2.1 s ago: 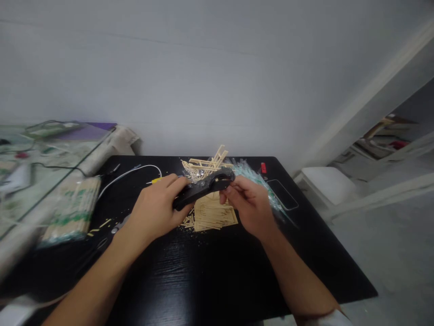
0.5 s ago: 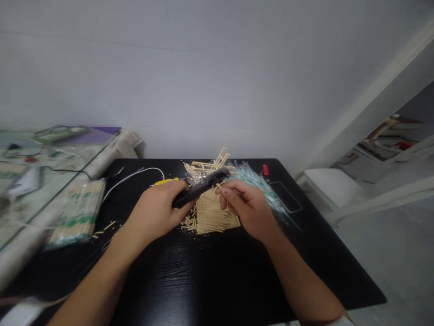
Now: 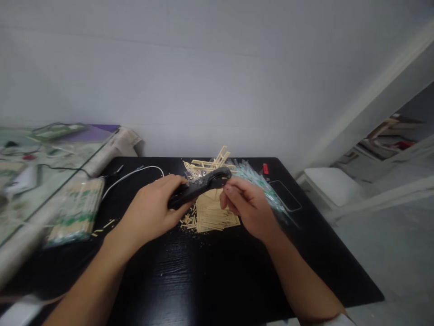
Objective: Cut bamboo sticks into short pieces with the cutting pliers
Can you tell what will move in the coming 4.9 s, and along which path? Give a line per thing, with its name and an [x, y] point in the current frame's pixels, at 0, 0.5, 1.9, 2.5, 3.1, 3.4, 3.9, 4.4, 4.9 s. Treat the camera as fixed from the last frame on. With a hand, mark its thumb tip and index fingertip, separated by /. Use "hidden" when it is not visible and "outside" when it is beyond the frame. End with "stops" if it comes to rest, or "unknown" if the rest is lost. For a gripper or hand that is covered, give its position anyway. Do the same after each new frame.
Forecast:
black cutting pliers: [201, 187] [204, 189] [205, 188] [205, 189] [207, 195] [207, 194] stops
long bamboo stick: [225, 191] [230, 190] [230, 190] [230, 194] [236, 206] [238, 211] [231, 191] [231, 193] [232, 198]
left hand: [190, 198]/[186, 193] [191, 201]/[188, 196] [194, 200]/[191, 198] [191, 200]/[191, 196] [190, 205]/[192, 201] [187, 205]/[189, 203] [189, 200]/[189, 194] stops
right hand: [225, 187]/[221, 195] [227, 186]/[225, 194] [227, 186]/[227, 196] [227, 185]/[227, 201] [229, 192]/[227, 205] [229, 192]/[227, 206] [222, 190]/[225, 189] [225, 189]/[228, 195] [225, 190]/[226, 198]

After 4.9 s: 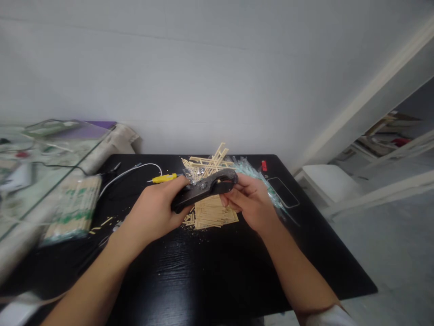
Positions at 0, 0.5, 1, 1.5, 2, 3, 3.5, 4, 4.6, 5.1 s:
black cutting pliers: [203, 188] [205, 189] [204, 193] [204, 191] [204, 195] [204, 187] [204, 193] [199, 184] [194, 177] [144, 147]
long bamboo stick: [230, 195] [230, 195] [233, 203] [232, 202] [236, 210] [230, 190] [233, 206] [233, 207] [234, 211] [208, 174]
left hand: [187, 199]/[189, 192] [185, 198]/[189, 192] [185, 201]/[188, 196] [183, 200]/[185, 197] [184, 203]/[189, 198] [188, 199]/[189, 192] [186, 203]/[189, 200] [186, 197]/[182, 198] [192, 191]/[184, 198] [170, 177]/[167, 179]
right hand: [222, 187]/[224, 194] [223, 188]/[225, 194] [224, 192]/[226, 202] [223, 189]/[222, 196] [225, 194]/[227, 207] [221, 185]/[224, 194] [224, 193]/[226, 201] [219, 190]/[216, 197] [220, 183]/[216, 177] [244, 163]/[248, 170]

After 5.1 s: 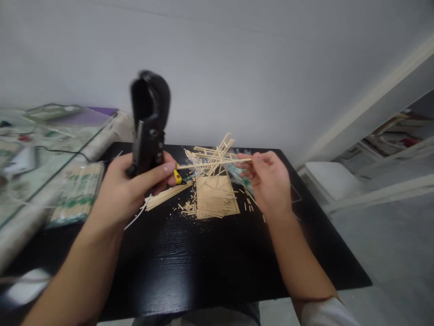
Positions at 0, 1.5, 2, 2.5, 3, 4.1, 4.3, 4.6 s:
black cutting pliers: [149, 131] [158, 131] [155, 127] [165, 133] [169, 134] [186, 217] stops
long bamboo stick: [214, 164] [182, 189] [183, 192] [188, 198] [189, 201] [197, 219] stops
short thin bamboo stick: [218, 197] hidden [209, 213] [196, 220] [196, 223] hidden hidden hidden
left hand: [175, 165]/[171, 167] [174, 163]/[166, 166] [173, 162]/[165, 167] [179, 161]/[172, 168] [183, 162]/[177, 169] [205, 233]/[192, 231] stops
right hand: [252, 154]/[255, 162] [209, 210]/[204, 209] [204, 208]/[200, 206] [195, 222]/[192, 217] [191, 224]/[190, 215] [202, 233]/[201, 223] stops

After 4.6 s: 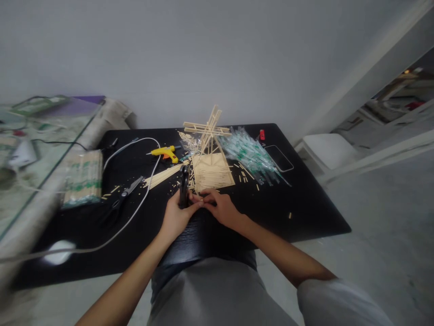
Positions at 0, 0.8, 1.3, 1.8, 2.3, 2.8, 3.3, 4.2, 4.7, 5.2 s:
black cutting pliers: [184, 188] [167, 200] [186, 205] [188, 205] [189, 205] [189, 205] [188, 205] [177, 195] [190, 202] [193, 205]
long bamboo stick: [194, 191] [193, 192] [193, 193] [193, 193] [194, 194] [194, 193] [193, 193] [182, 183] [200, 191] [202, 193]
short thin bamboo stick: hidden hidden hidden hidden hidden hidden hidden [216, 189] [224, 190] [227, 194]
left hand: [202, 203]/[191, 201] [173, 209]/[168, 200] [178, 213]/[175, 200] [176, 215]/[175, 209] [176, 216]/[176, 209] [168, 217]/[174, 209] [167, 217]/[174, 207] [169, 202]/[173, 193] [192, 204]/[186, 214] [195, 206]/[186, 219]
right hand: [200, 205]/[199, 196] [200, 205]/[200, 196] [204, 205]/[199, 194] [203, 204]/[199, 194] [205, 205]/[199, 195] [203, 204]/[199, 195] [202, 204]/[199, 195] [221, 194]/[221, 191] [223, 195]/[221, 194] [206, 205]/[206, 207]

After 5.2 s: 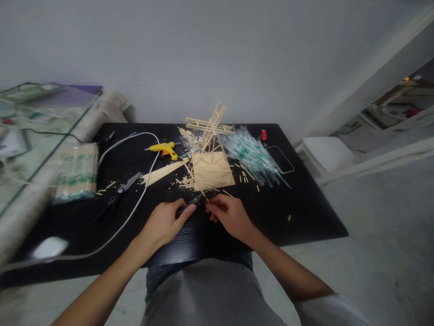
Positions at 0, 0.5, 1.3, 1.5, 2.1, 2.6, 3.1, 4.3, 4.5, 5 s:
black cutting pliers: [192, 204] [195, 205] [195, 207] [195, 211] [196, 213] [168, 184] [180, 182] [202, 192] stops
long bamboo stick: [202, 192] [202, 194] [206, 210] [207, 214] [210, 214] [197, 212] [192, 207] hidden hidden hidden
left hand: [194, 205]/[184, 218] [193, 210]/[190, 215] [190, 211]/[183, 221] [191, 213]/[180, 224] [191, 215]/[176, 227] [182, 194]/[179, 205] [191, 195]/[188, 201] [198, 198]/[202, 194] [200, 199]/[203, 195] [201, 200]/[201, 194]
right hand: [206, 204]/[206, 207] [209, 208]/[209, 216] [207, 217]/[207, 207] [208, 226]/[203, 195] [209, 227]/[205, 201] [198, 235]/[191, 213] [204, 220]/[203, 206] [201, 200]/[200, 200] stops

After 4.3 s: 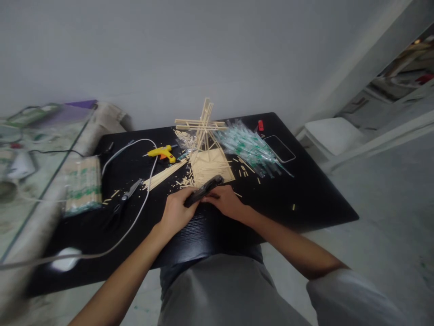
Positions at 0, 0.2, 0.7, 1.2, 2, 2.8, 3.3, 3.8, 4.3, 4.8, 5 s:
black cutting pliers: [201, 191] [203, 191] [200, 194] [178, 200] [191, 201] [190, 200] [178, 204] [189, 205] [193, 214] [196, 229] [195, 232]
long bamboo stick: hidden hidden hidden [199, 192] [200, 192] [198, 191] [195, 198] [198, 197] [209, 213] [215, 240] [214, 246]
left hand: [198, 197]/[202, 193] [200, 198]/[203, 193] [201, 199]/[201, 193] [171, 207]/[170, 193] [179, 210]/[177, 205] [173, 210]/[174, 207] [180, 209]/[172, 208] [189, 209]/[180, 222] [190, 220]/[186, 201] [190, 243]/[202, 215] [187, 245]/[204, 219]
right hand: [202, 199]/[202, 198] [203, 199]/[203, 199] [203, 201]/[202, 202] [202, 202]/[201, 202] [202, 200]/[206, 203] [203, 202]/[206, 203] [211, 202]/[211, 201] [201, 208]/[199, 209] [206, 209]/[207, 212] [186, 214]/[184, 214] [192, 215]/[186, 216]

